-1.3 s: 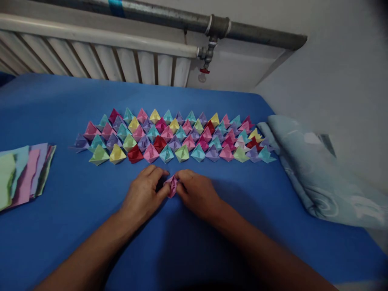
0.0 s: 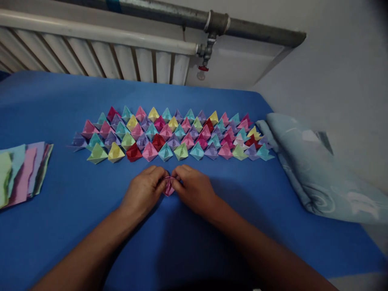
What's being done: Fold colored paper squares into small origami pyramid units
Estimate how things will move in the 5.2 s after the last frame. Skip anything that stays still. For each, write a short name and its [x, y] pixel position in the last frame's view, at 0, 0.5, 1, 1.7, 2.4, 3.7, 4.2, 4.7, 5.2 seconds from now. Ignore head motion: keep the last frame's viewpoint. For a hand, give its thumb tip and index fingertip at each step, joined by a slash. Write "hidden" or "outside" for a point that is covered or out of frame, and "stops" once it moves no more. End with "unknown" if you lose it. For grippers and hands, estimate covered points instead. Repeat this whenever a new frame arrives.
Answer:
left hand: [165, 179]/[167, 183] [165, 179]/[166, 183] [164, 179]/[164, 177] [165, 178]/[163, 184] [165, 183]/[162, 187] [162, 197]/[162, 191] [169, 197]/[169, 194] [169, 178]/[171, 176] [164, 178]/[168, 181]
right hand: [174, 179]/[173, 180] [174, 177]/[172, 179] [181, 180]/[174, 180] [176, 177]/[175, 183] [175, 182]/[173, 182] [182, 197]/[178, 197] [188, 186]/[185, 188] [176, 179]/[173, 181] [174, 174]/[171, 178]

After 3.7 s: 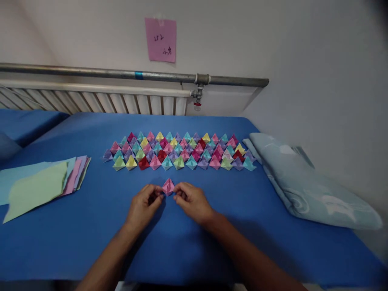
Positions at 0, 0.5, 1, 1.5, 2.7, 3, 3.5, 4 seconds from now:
pink origami unit: [168, 188] [170, 187] [170, 186] [170, 187] [161, 183] [105, 177] [107, 163] [108, 162]
left hand: [162, 194]/[163, 191] [167, 192]/[168, 192] [169, 181]/[170, 180] [165, 182]/[169, 185] [159, 191]/[161, 193] [102, 185]/[104, 186] [106, 166]/[106, 169] [101, 168]/[101, 164]
right hand: [177, 196]/[174, 195] [183, 187]/[180, 188] [174, 183]/[172, 184] [173, 180]/[171, 183] [189, 186]/[189, 188] [188, 185]/[188, 187] [187, 183]/[187, 186] [186, 182]/[187, 186]

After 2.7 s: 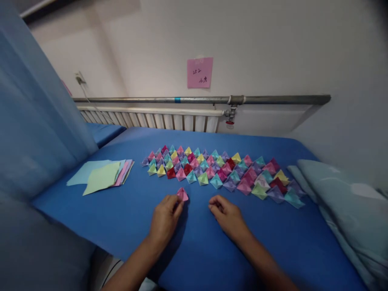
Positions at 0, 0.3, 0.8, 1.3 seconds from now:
pink origami unit: [182, 195] [140, 178] [144, 167] [144, 167]
left hand: [180, 201]/[181, 204] [138, 184]/[139, 185] [142, 170]/[142, 172] [138, 171]/[139, 168]

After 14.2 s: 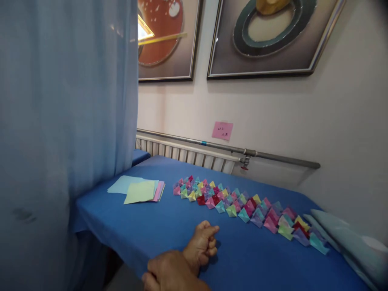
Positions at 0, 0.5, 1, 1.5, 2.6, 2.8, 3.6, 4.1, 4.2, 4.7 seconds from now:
light green paper square: [140, 192] [140, 192] [142, 189] [141, 189] [216, 272] [220, 274] outside stops
left hand: [220, 225]/[208, 230] [210, 222]/[211, 222] [144, 202]/[147, 197] [144, 198]/[147, 199] [197, 281]/outside [202, 287]/outside outside [220, 276]/[217, 251] [219, 274]/[216, 250] [216, 273]/[217, 251]
right hand: [146, 276]/[146, 282] [167, 242]/[158, 237] [235, 253]/[229, 246] [236, 254]/[230, 248] [262, 271]/[256, 261] outside/[238, 285] outside outside outside outside

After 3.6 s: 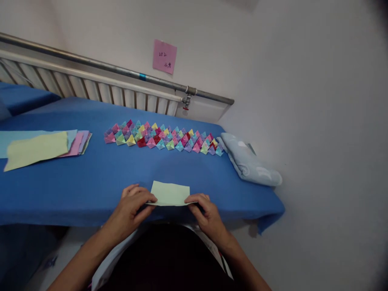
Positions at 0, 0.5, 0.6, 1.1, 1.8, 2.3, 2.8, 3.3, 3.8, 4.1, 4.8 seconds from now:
light green paper square: [170, 195] [172, 193] [172, 192] [171, 193] [172, 193] [172, 194] [165, 196] [164, 192] [164, 190] [165, 186] [170, 183]
left hand: [151, 204]/[156, 201] [156, 192]/[154, 177] [155, 191]/[154, 177] [153, 191]/[154, 177] [160, 209]/[171, 202] [165, 210]/[168, 202] [163, 209]/[168, 210] [166, 204]/[168, 206] [169, 200]/[166, 204] [169, 198]/[167, 204] [169, 193]/[166, 202]
right hand: [190, 204]/[186, 204] [190, 195]/[191, 184] [191, 196]/[190, 185] [190, 196]/[184, 196] [185, 203]/[184, 197] [184, 213]/[182, 199] [182, 211]/[178, 205] [185, 198]/[182, 200] [184, 196]/[182, 198] [184, 194]/[183, 198] [185, 193]/[186, 196]

